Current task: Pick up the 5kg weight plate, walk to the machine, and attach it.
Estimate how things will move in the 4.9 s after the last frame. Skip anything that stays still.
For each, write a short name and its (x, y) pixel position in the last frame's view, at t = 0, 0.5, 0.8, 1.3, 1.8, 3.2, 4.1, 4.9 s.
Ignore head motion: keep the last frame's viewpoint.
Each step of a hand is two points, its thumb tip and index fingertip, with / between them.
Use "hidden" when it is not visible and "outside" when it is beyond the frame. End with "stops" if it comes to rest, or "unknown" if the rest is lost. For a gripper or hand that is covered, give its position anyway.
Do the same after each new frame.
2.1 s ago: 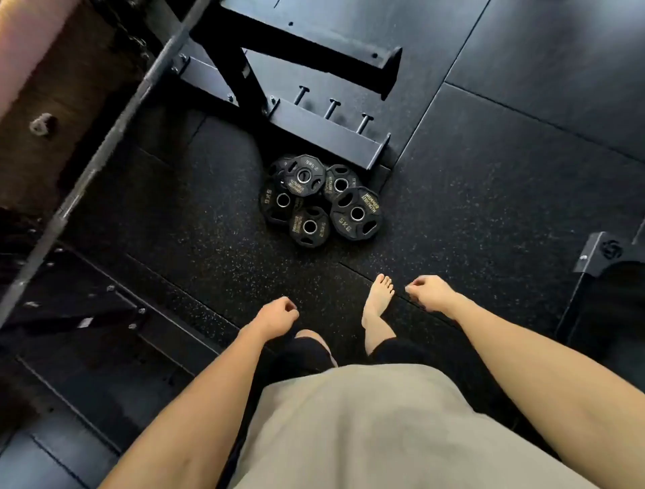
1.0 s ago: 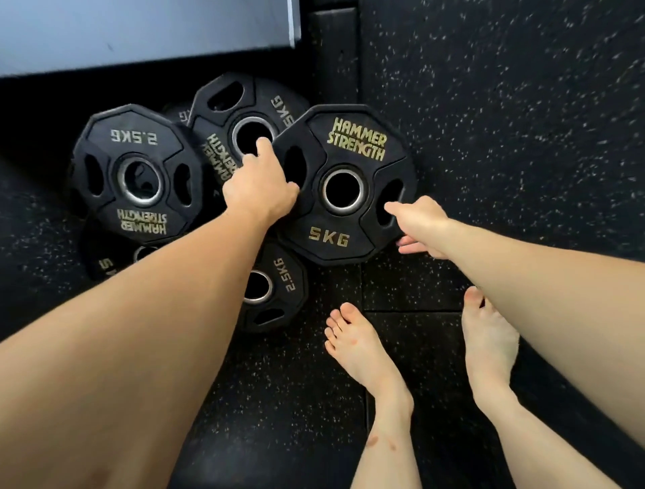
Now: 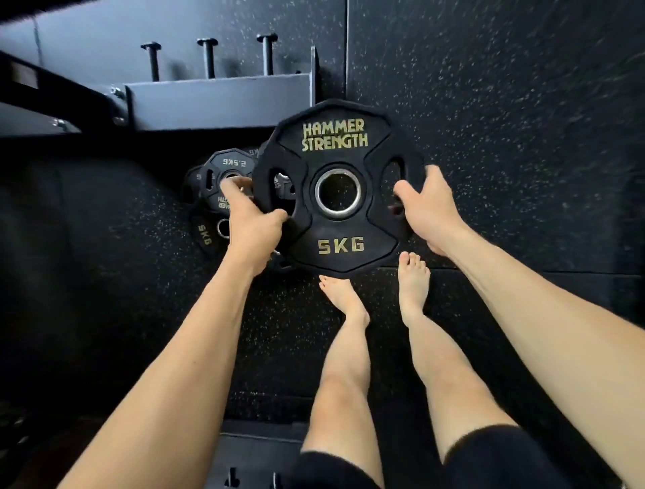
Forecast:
black 5kg weight plate: (338, 191) hidden hidden hidden hidden hidden outside outside

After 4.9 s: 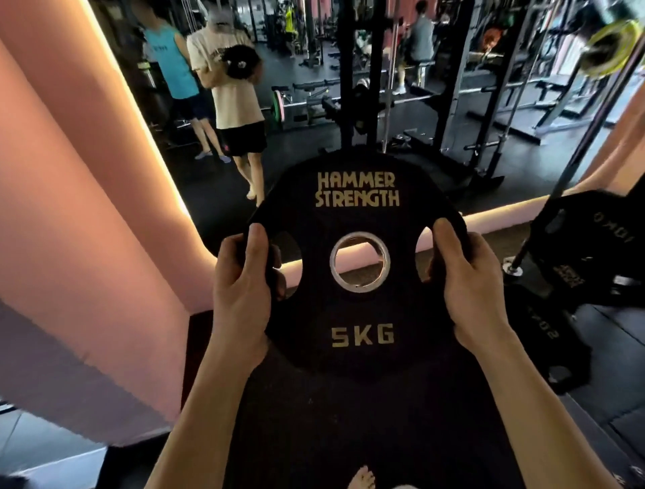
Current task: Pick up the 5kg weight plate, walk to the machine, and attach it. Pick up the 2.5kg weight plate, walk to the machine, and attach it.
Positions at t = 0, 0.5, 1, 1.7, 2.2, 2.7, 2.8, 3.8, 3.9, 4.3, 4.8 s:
black 5kg weight plate: (360, 262) (418, 163) (490, 94) outside outside outside outside outside outside outside hidden
left hand: (255, 228)/(271, 243) (360, 125)/(367, 140) (454, 62)/(454, 81) outside/(617, 1) outside outside outside (641, 63)/outside (617, 93)/(625, 90) (532, 210)/(532, 213) (439, 303)/(433, 303)
right hand: (444, 220)/(429, 247) (498, 142)/(488, 165) (578, 77)/(562, 113) outside outside outside outside outside outside (599, 259)/(588, 267) (435, 367)/(424, 372)

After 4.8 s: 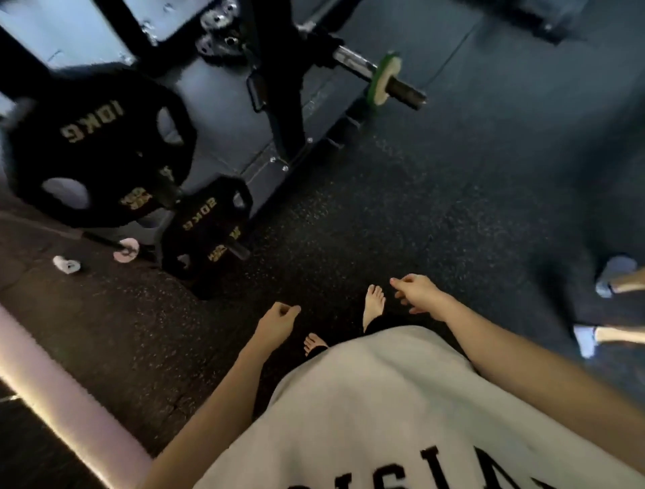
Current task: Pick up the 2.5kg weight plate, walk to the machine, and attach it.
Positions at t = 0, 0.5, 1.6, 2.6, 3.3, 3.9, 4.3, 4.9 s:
left hand: (297, 304)/(294, 311) (389, 261)/(378, 266) (525, 51)/(514, 58) outside outside outside outside (272, 23)/(276, 32)
right hand: (390, 277)/(393, 287) (506, 300)/(503, 311) (613, 87)/(608, 95) outside outside outside outside (247, 5)/(246, 8)

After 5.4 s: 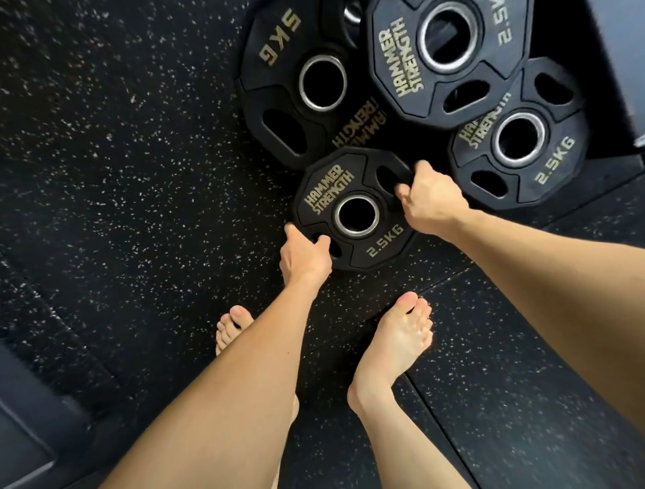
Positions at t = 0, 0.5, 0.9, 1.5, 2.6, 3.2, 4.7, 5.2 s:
black 2.5kg weight plate: (356, 213) (342, 253) hidden hidden hidden hidden hidden hidden
left hand: (322, 236)/(295, 227) (244, 261)/(221, 230) unknown
right hand: (404, 185)/(417, 183) (443, 251)/(449, 257) unknown

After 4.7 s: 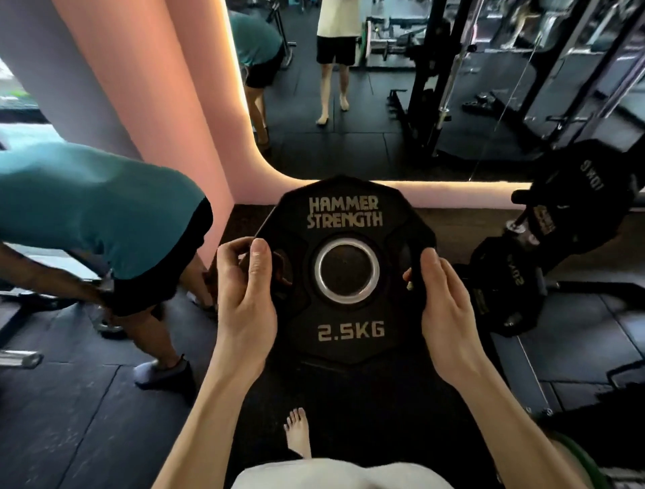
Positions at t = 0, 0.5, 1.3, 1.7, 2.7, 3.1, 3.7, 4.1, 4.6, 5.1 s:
black 2.5kg weight plate: (347, 270) (333, 110) (432, 21) outside outside outside outside outside outside outside
left hand: (255, 235)/(267, 245) (288, 91)/(293, 96) (419, 14)/(422, 18) outside outside outside outside outside outside outside
right hand: (422, 246)/(402, 278) (383, 102)/(367, 126) (471, 25)/(466, 56) outside outside outside outside outside outside outside

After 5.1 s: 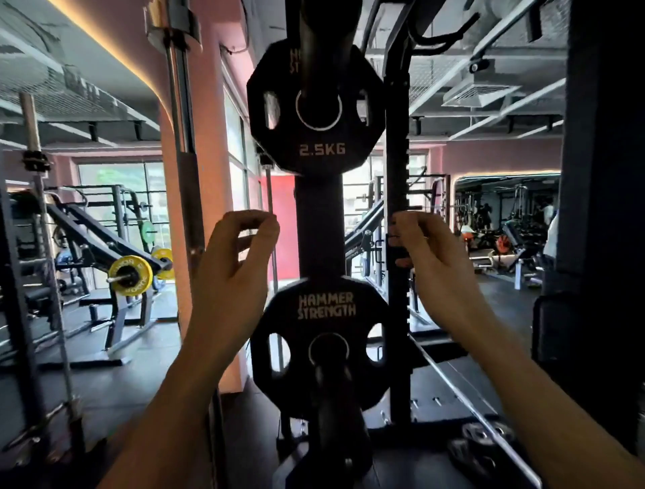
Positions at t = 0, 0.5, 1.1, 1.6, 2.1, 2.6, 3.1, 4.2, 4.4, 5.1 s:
left hand: (272, 219)/(277, 217) outside outside unknown
right hand: (405, 214)/(392, 221) outside outside unknown

